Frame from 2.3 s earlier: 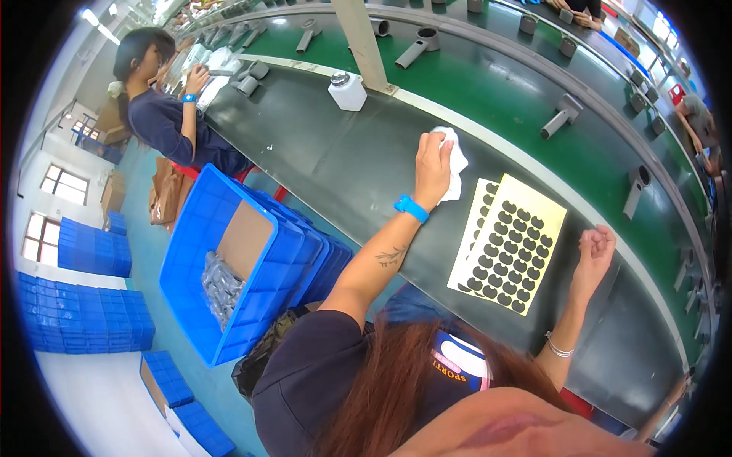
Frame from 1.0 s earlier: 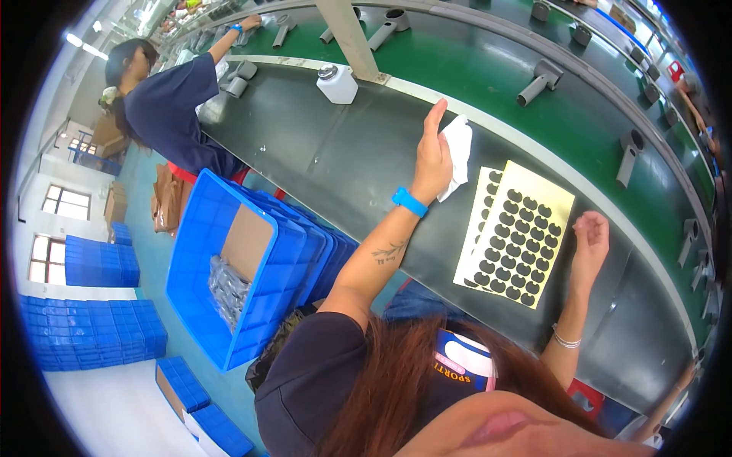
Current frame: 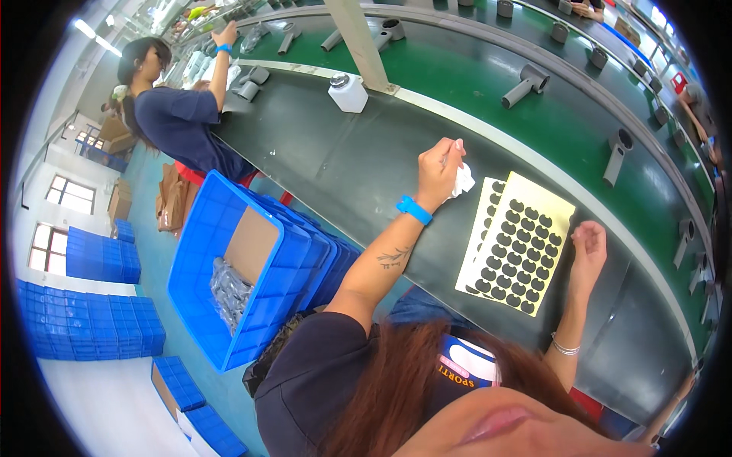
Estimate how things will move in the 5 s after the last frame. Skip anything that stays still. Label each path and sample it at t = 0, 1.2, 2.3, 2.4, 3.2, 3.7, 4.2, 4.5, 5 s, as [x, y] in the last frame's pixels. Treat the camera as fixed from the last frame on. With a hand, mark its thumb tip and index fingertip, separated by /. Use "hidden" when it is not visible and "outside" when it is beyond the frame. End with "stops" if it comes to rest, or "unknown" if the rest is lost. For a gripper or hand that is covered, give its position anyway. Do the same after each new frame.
white cloth: [462, 178] [466, 176] [460, 179] [461, 181] [461, 164] [457, 161] stops
black oval sticker: hidden hidden hidden hidden hidden [655, 238] [587, 220] [585, 225] [595, 218]
left hand: [458, 141]/[460, 156] [469, 147]/[468, 146] [465, 144]/[465, 149] [466, 146]/[462, 160] [443, 141]/[448, 130] [446, 149]/[445, 129] [443, 148]/[426, 115] [433, 137]/[415, 106] [479, 192]/[476, 171]
right hand: [577, 230]/[581, 225] [584, 231]/[586, 226] [584, 230]/[587, 225] [585, 230]/[588, 225] [590, 226]/[593, 224] [654, 249]/[665, 248] [581, 240]/[596, 230] [573, 246]/[590, 232] [537, 253]/[567, 218]

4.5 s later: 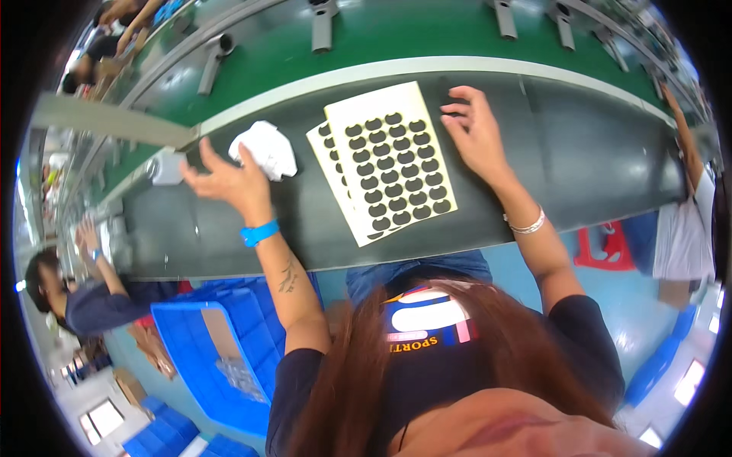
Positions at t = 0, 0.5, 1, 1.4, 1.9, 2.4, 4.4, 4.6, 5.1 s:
yellow sheets of black stickers: [389, 161] [384, 165] [379, 161] [364, 125] [388, 126] [419, 139] [433, 148] stops
black oval sticker: [440, 90] [438, 78] [433, 59] [428, 38] [411, 76] [456, 79] [479, 89] [479, 88] [471, 88]
left hand: [243, 146]/[208, 139] [305, 157]/[297, 139] [338, 150]/[338, 137] [299, 168]/[285, 127] [326, 141]/[322, 116] [372, 123]/[376, 111] [386, 137]/[382, 127] [387, 134]/[383, 124] [378, 128]/[376, 116]
right hand: [445, 117]/[451, 92] [413, 153]/[414, 100] [408, 153]/[420, 95] [425, 135]/[471, 53] [423, 137]/[451, 75] [436, 132]/[467, 86] [468, 133]/[479, 103] [468, 131]/[478, 102] [464, 130]/[471, 103]

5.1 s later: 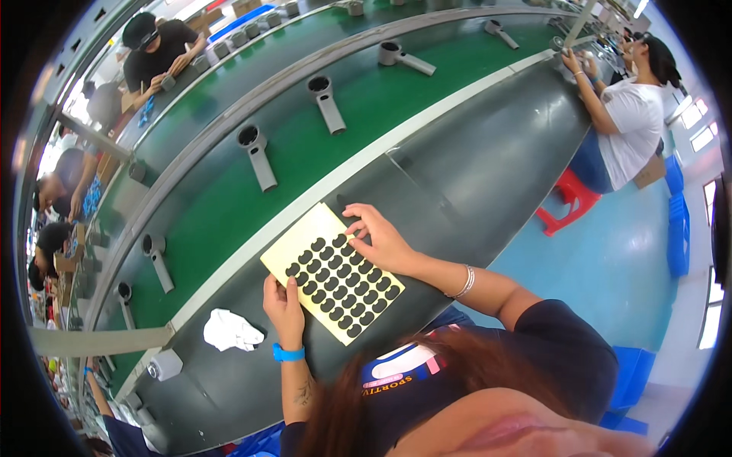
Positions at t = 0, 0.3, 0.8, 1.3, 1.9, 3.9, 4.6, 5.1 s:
black oval sticker: [340, 201] [339, 205] [341, 201] [343, 197] [333, 165] hidden hidden outside
left hand: [290, 279]/[284, 268] [287, 281]/[277, 266] [292, 275]/[281, 261] [301, 278]/[274, 256] [394, 256]/[396, 248] [389, 257]/[392, 249] [389, 259]/[392, 249] [385, 257]/[387, 246]
right hand: [354, 241]/[346, 216] [354, 241]/[347, 215] [358, 234]/[351, 210] [349, 236]/[345, 210] [335, 206]/[339, 177] unknown

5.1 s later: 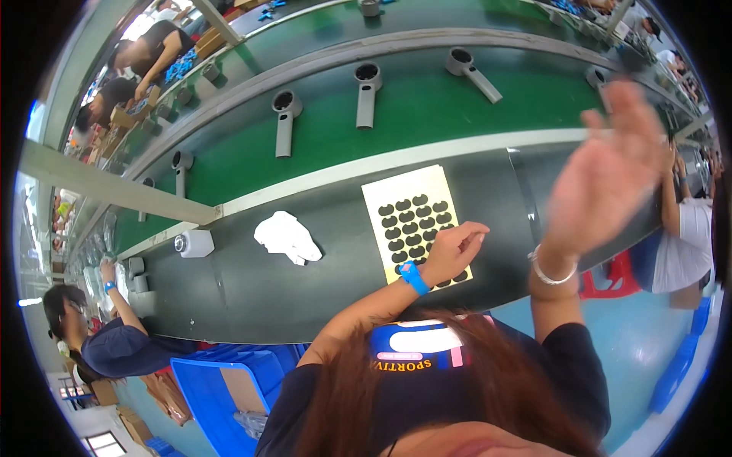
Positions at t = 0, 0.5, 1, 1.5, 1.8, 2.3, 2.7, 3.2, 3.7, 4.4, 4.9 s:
black oval sticker: [629, 61] [448, 146] [440, 156] [440, 160] [444, 158] [445, 172] [443, 177] [439, 179] stops
left hand: [476, 237]/[482, 229] [438, 184]/[440, 177] [438, 198]/[441, 185] [439, 204]/[441, 192] [441, 206]/[443, 192] [446, 206]/[445, 192] stops
right hand: [587, 148]/[630, 103] [446, 174]/[457, 153] [444, 181]/[449, 162] [445, 189]/[446, 169] [445, 189]/[450, 168] [449, 182]/[454, 169] [449, 182]/[451, 177] stops

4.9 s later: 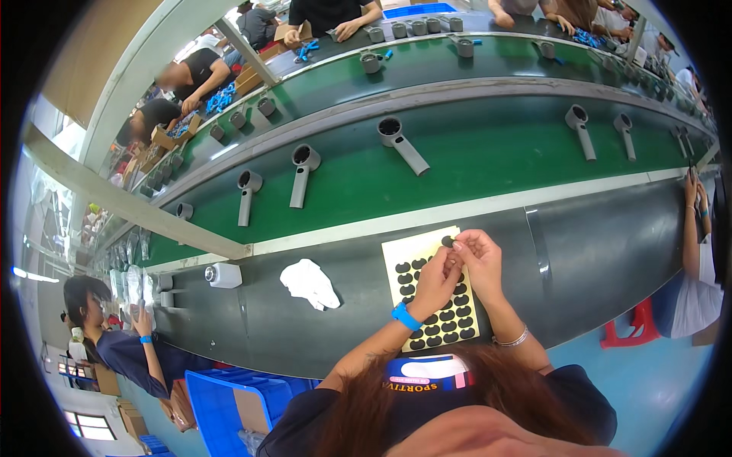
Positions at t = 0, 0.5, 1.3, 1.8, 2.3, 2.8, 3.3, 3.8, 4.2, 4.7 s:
black oval sticker: [447, 241] [450, 239] [451, 239] [461, 235] [485, 244] [595, 163] [565, 188] [504, 231] [413, 284] [442, 350]
grey hair dryer housing: [626, 134] [626, 134] [626, 134] [626, 134] [626, 134] [626, 134] [603, 128] [428, 353] [359, 371] [362, 382]
left hand: [459, 264]/[456, 256] [460, 263]/[458, 249] [462, 263]/[460, 250] [463, 262]/[462, 248] [460, 262]/[460, 250] [458, 260]/[458, 249] [457, 266]/[459, 253] [446, 262]/[448, 250] [392, 326]/[389, 292] [401, 352]/[388, 335]
right hand: [457, 242]/[458, 239] [459, 241]/[460, 239] [460, 240]/[461, 239] [469, 237]/[471, 235] [497, 244]/[499, 238] [588, 161]/[603, 147] [607, 141]/[623, 139] [538, 235]/[561, 186] [422, 332]/[422, 302] [451, 357]/[454, 349]

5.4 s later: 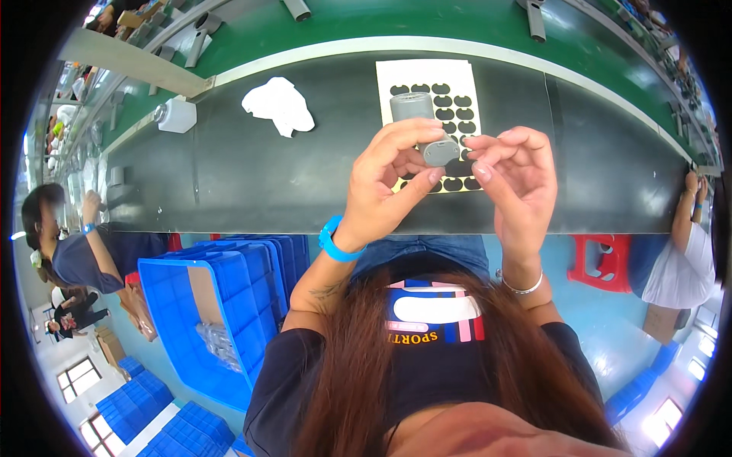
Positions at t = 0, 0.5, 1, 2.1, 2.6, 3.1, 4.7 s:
grey hair dryer housing: [423, 128] [444, 126] [448, 124] [455, 116] stops
left hand: [434, 174]/[438, 132] [443, 180]/[452, 140] [444, 177]/[454, 142] [446, 169]/[457, 139] [446, 169]/[458, 141] [440, 164]/[455, 139] [438, 164]/[457, 145]
right hand: [478, 167]/[501, 134] [475, 166]/[498, 138] [475, 166]/[498, 138] [476, 161]/[499, 130] [475, 159]/[498, 132] [486, 188]/[522, 168] [474, 165]/[500, 144]

